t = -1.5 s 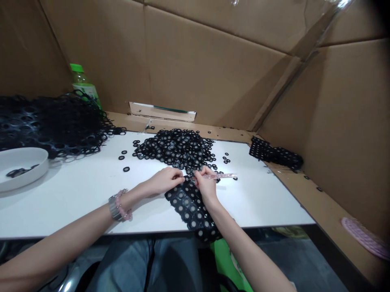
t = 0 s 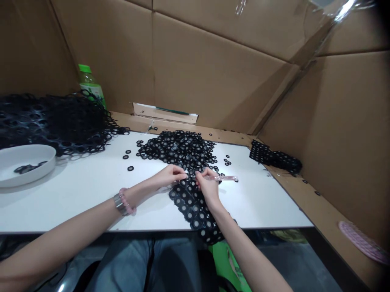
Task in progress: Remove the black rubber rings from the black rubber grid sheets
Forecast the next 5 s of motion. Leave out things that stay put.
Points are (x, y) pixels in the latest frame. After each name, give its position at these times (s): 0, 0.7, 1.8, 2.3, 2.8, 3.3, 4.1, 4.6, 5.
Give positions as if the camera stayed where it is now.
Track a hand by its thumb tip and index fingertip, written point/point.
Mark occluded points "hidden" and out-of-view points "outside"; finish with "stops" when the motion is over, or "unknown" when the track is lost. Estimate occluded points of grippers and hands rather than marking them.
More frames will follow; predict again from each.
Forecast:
black rubber grid sheet: (195, 211) (201, 213) hidden hidden (194, 215) (192, 216) (200, 213) (200, 222) (206, 222)
slim pink metal tool: (220, 178) (240, 198) stops
left hand: (190, 177)/(185, 183) (203, 185)/(196, 194) (181, 122)/(182, 135) (196, 139)/(196, 136) (206, 186)/(201, 196) (204, 188)/(206, 192) (188, 132)/(188, 131) (222, 198)/(199, 201) (190, 172)/(179, 183)
right hand: (198, 170)/(204, 179) (249, 188)/(237, 180) unknown

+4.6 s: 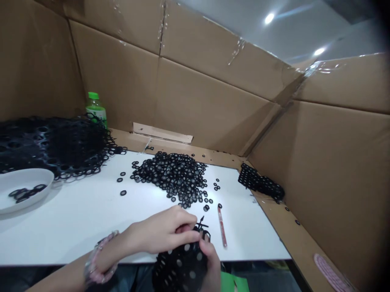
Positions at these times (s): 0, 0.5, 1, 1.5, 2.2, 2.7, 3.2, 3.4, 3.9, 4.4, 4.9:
black rubber grid sheet: (182, 264) (187, 263) (192, 262) (191, 272) (191, 269) (191, 267) (187, 272) (192, 268) (188, 266) (187, 270) (188, 259)
left hand: (201, 241)/(182, 243) (178, 211)/(167, 221) (186, 162)/(181, 166) (195, 245)/(179, 240) (180, 166)/(178, 171) (194, 233)/(196, 225) (179, 240)/(183, 241) (161, 188)/(161, 189) (183, 174)/(183, 172) (190, 246)/(191, 247) (172, 165)/(171, 168)

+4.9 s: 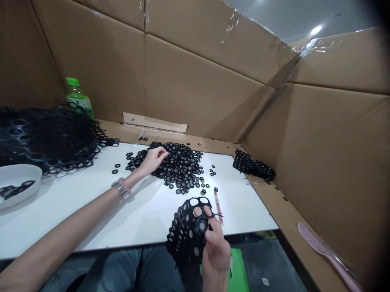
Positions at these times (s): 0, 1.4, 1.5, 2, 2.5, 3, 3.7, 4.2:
black rubber grid sheet: (187, 235) (197, 222) (195, 225) (191, 221) (199, 232) (196, 245) (201, 247) (193, 245)
left hand: (168, 154)/(166, 157) (171, 156)/(167, 162) (173, 153)/(171, 155) (194, 216)/(178, 218) (169, 163)/(164, 170) (174, 156)/(172, 159) (173, 167)/(164, 176) (202, 206)/(189, 218)
right hand: (208, 232)/(206, 212) (217, 214)/(216, 206) (214, 219)/(216, 206) (194, 216)/(208, 201) (221, 221)/(215, 213) (205, 227)/(203, 218) (224, 217)/(219, 208) (202, 215)/(199, 213)

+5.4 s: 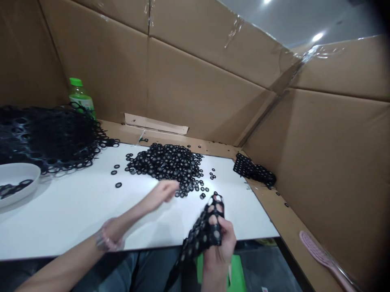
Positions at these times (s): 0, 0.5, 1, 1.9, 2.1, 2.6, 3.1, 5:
black rubber grid sheet: (201, 234) (197, 218) (202, 239) (190, 260) (175, 254) (166, 258) (184, 247) (187, 233)
left hand: (178, 182)/(169, 194) (196, 197)/(180, 202) (178, 180)/(167, 188) (187, 236)/(186, 241) (182, 224)/(175, 234) (187, 231)/(169, 235) (169, 158)/(162, 167) (194, 243)/(175, 232)
right hand: (217, 216)/(220, 208) (201, 207)/(205, 201) (220, 220)/(221, 210) unknown

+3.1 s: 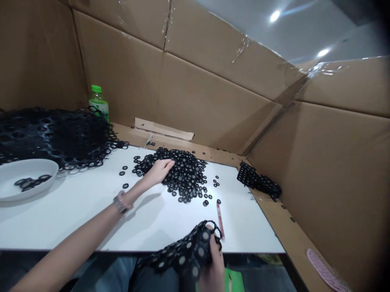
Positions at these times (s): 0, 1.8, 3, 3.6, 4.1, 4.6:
black rubber grid sheet: (186, 254) (191, 238) (184, 240) (190, 234) (194, 253) (186, 256)
left hand: (174, 163)/(167, 171) (198, 248)/(179, 237) (174, 162)/(172, 166) (190, 231)/(178, 236) (178, 163)/(174, 167) (192, 198)/(176, 198)
right hand: (204, 245)/(206, 234) (195, 239)/(195, 227) (199, 236)/(206, 223) (190, 233)/(201, 217) (209, 245)/(210, 236) (195, 247)/(202, 236)

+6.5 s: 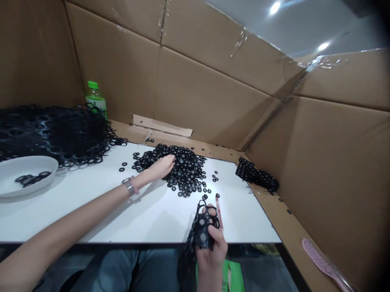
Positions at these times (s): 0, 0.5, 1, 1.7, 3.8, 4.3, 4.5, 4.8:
black rubber grid sheet: (201, 232) (186, 232) (192, 236) (192, 224) (194, 253) (196, 249) (196, 247) (197, 245)
left hand: (174, 163)/(173, 165) (188, 227)/(174, 228) (166, 167)/(160, 176) (192, 224)/(175, 226) (194, 218)/(189, 228) (181, 158)/(176, 161) (198, 193)/(196, 201) (190, 228)/(189, 228)
right hand: (210, 227)/(214, 213) (189, 230)/(198, 213) (209, 230)/(215, 220) (195, 221)/(199, 210) (209, 235)/(203, 237) unknown

